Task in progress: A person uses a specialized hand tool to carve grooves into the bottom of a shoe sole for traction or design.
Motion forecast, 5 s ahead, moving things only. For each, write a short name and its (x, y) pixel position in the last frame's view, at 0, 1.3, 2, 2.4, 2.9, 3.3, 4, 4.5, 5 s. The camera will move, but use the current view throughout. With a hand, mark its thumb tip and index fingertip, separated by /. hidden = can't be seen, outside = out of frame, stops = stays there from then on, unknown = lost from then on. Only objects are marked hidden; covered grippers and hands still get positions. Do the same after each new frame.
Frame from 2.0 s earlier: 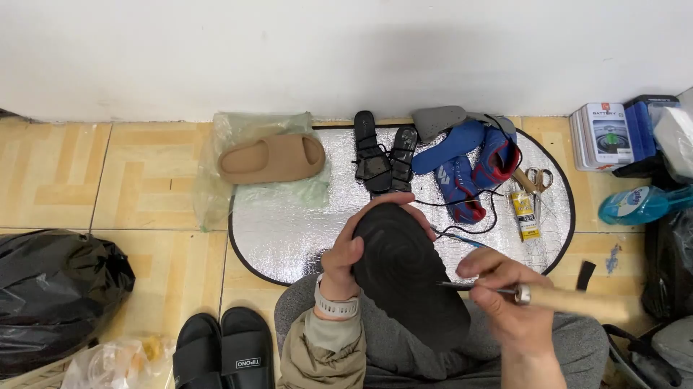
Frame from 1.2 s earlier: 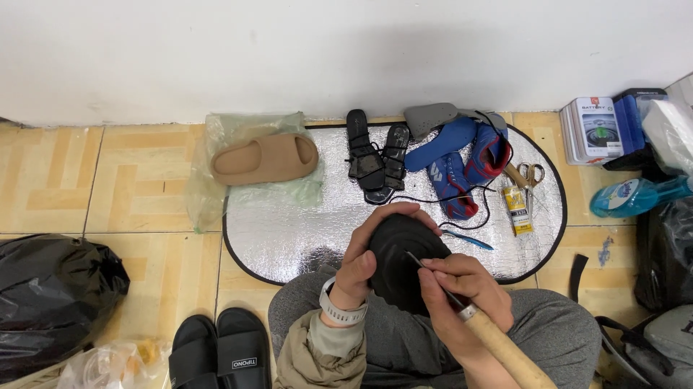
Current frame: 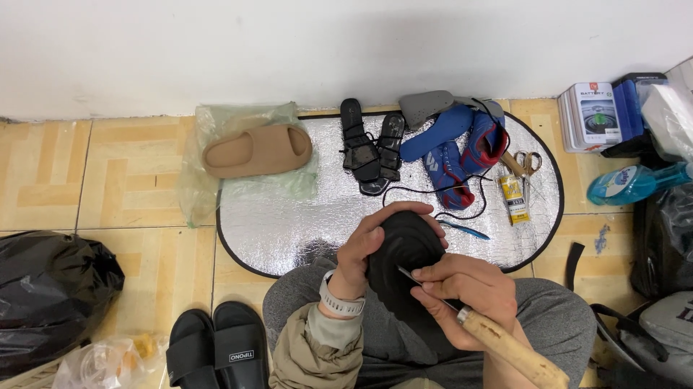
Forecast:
black slide sandal with grooved sole: (408, 270) (415, 273) (424, 270) (427, 253) (423, 249) (415, 255) (416, 273) (416, 253) (416, 267)
wooden-handled carving tool: (481, 327) (491, 317) (515, 292) (474, 327) (471, 338) (499, 337) (493, 313) (453, 329) (493, 348)
left hand: (382, 235)/(430, 210) (382, 228)/(432, 206) (395, 250)/(434, 215) (395, 256)/(425, 211) (379, 245)/(412, 200) (374, 233)/(416, 202) (379, 228)/(433, 208) (387, 237)/(423, 205) (386, 233)/(428, 207)
right hand: (417, 296)/(432, 299) (426, 280)/(442, 284) (443, 267)/(459, 272) (428, 273)/(442, 283) (419, 296)/(434, 301) (431, 309)/(444, 312) (430, 274)/(446, 278) (411, 280)/(426, 289) (432, 317)/(444, 321)

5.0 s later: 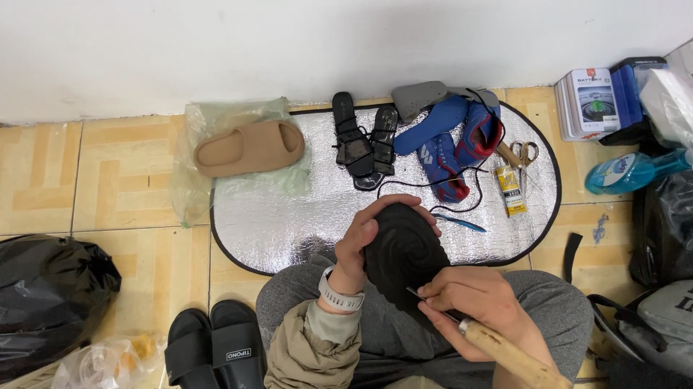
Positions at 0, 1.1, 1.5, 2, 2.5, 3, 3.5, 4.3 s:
black slide sandal with grooved sole: (408, 261) (414, 279) (405, 260) (406, 268) (417, 269) (410, 245) (401, 249) (416, 265)
wooden-handled carving tool: (487, 341) (498, 271) (467, 330) (485, 294) (501, 257) (446, 320) (487, 320) (498, 250)
left hand: (377, 229)/(420, 201) (377, 221)/(429, 206) (377, 225)/(417, 202) (369, 225)/(416, 201) (371, 234)/(415, 202) (371, 242)/(401, 199) (357, 224)/(398, 192) (366, 227)/(412, 196)
right hand: (426, 312)/(437, 315) (421, 254)/(434, 254) (413, 292)/(420, 297) (420, 296)/(436, 293) (429, 248)/(444, 248) (401, 275)/(415, 279) (424, 299)/(431, 299) (423, 241)/(435, 240)

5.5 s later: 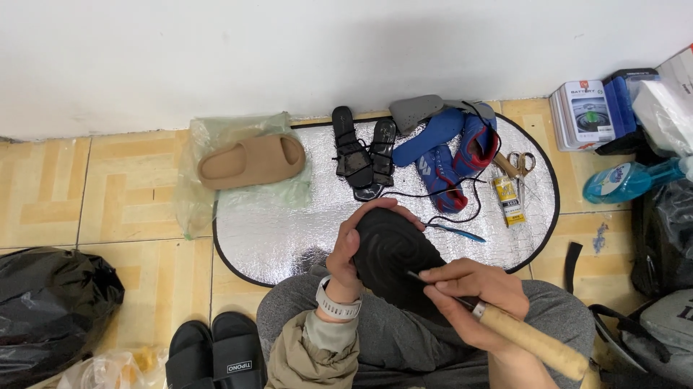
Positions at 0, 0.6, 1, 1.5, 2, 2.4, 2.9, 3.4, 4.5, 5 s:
wooden-handled carving tool: (495, 320) (445, 324) (443, 327) (462, 309) (447, 327) (462, 313) (467, 314) (453, 333) (462, 344) (463, 333)
left hand: (358, 233)/(397, 204) (363, 245)/(401, 209) (368, 244)/(406, 211) (370, 247)/(409, 212) (368, 245)/(407, 214) (372, 248)/(412, 218) (372, 252)/(412, 219) (371, 250)/(414, 221) (369, 239)/(413, 214) (358, 235)/(409, 213)
right hand: (428, 296)/(443, 293) (389, 279)/(402, 282) (395, 285)/(402, 286) (406, 269)/(418, 276) (398, 286)/(405, 288) (406, 274)/(423, 280) (410, 276)/(424, 282) (399, 292)/(411, 299) (404, 317)/(411, 318) (403, 318)/(409, 320)

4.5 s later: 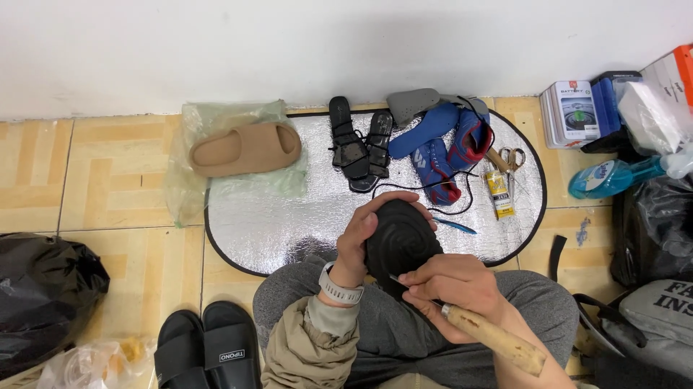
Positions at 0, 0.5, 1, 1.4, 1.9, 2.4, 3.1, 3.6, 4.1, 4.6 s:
black slide sandal with grooved sole: (402, 249) (398, 252) (419, 274) (403, 253) (404, 249) (398, 279) (405, 289) (415, 253) (416, 255) (418, 263)
wooden-handled carving tool: (466, 320) (467, 308) (477, 255) (456, 305) (473, 315) (478, 297) (472, 266) (463, 327) (470, 319) (483, 314)
left hand: (375, 220)/(417, 197) (365, 216)/(414, 196) (374, 222)/(425, 201) (376, 225)/(421, 202) (375, 219)/(417, 199) (372, 199)/(423, 202) (390, 211)/(434, 214) (389, 234)/(425, 207) (386, 239)/(426, 212) (389, 246)/(430, 217)
right hand: (408, 297)/(416, 296) (408, 296)/(415, 297) (411, 258)/(420, 255) (406, 262)/(416, 267) (413, 301)/(423, 300) (412, 283)/(417, 274) (405, 269)/(419, 262) (412, 284)/(423, 287) (416, 279)/(430, 283) (424, 272)/(438, 278)

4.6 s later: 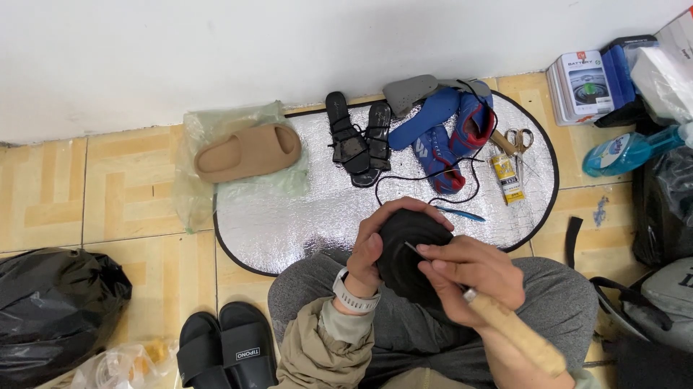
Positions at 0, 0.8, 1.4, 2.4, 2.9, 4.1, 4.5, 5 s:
black slide sandal with grooved sole: (414, 257) (442, 192) (435, 165) (429, 176) (428, 178) (425, 181) stops
wooden-handled carving tool: (483, 306) (508, 223) (497, 182) (475, 204) (482, 198) (474, 202) (462, 214) (497, 183)
left hand: (382, 242)/(425, 210) (411, 156)/(450, 135) (407, 136)/(441, 125) (403, 142)/(433, 136) (400, 146)/(431, 140) (397, 148)/(428, 141) (392, 143)/(421, 139) (378, 139)/(414, 133)
right hand: (422, 265)/(436, 271) (447, 193)/(463, 199) (442, 171)/(455, 167) (429, 188)/(441, 186) (431, 183)/(445, 179) (428, 185)/(441, 184) (414, 201)/(425, 197) (443, 188)/(454, 182)

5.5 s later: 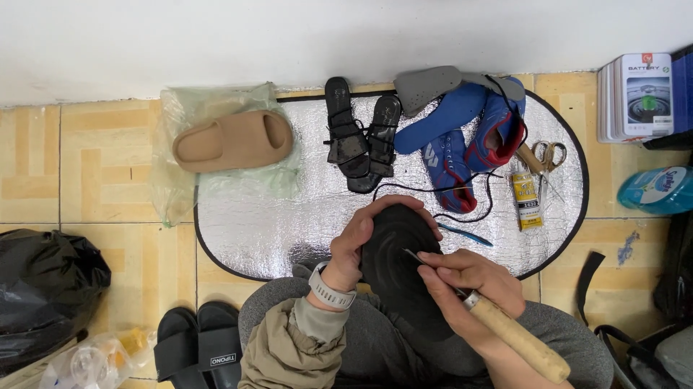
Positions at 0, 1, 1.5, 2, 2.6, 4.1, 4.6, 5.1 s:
black slide sandal with grooved sole: (409, 274) (409, 252) (406, 255) (408, 274) (405, 283) (411, 256) (417, 253) (412, 260)
wooden-handled carving tool: (485, 312) (460, 325) (471, 324) (496, 320) (494, 313) (465, 326) (452, 332) (485, 323)
left hand: (370, 224)/(422, 207) (379, 244)/(416, 208) (378, 226)/(416, 200) (371, 206)/(416, 195) (365, 209)/(420, 204) (379, 236)/(421, 210) (382, 241)/(421, 211) (380, 247)/(420, 214)
right hand: (421, 278)/(445, 286) (415, 278)/(432, 287) (414, 286)/(431, 291) (432, 312)/(448, 309) (426, 281)/(446, 277) (419, 274)/(436, 286) (412, 282)/(426, 291) (430, 271)/(450, 282)

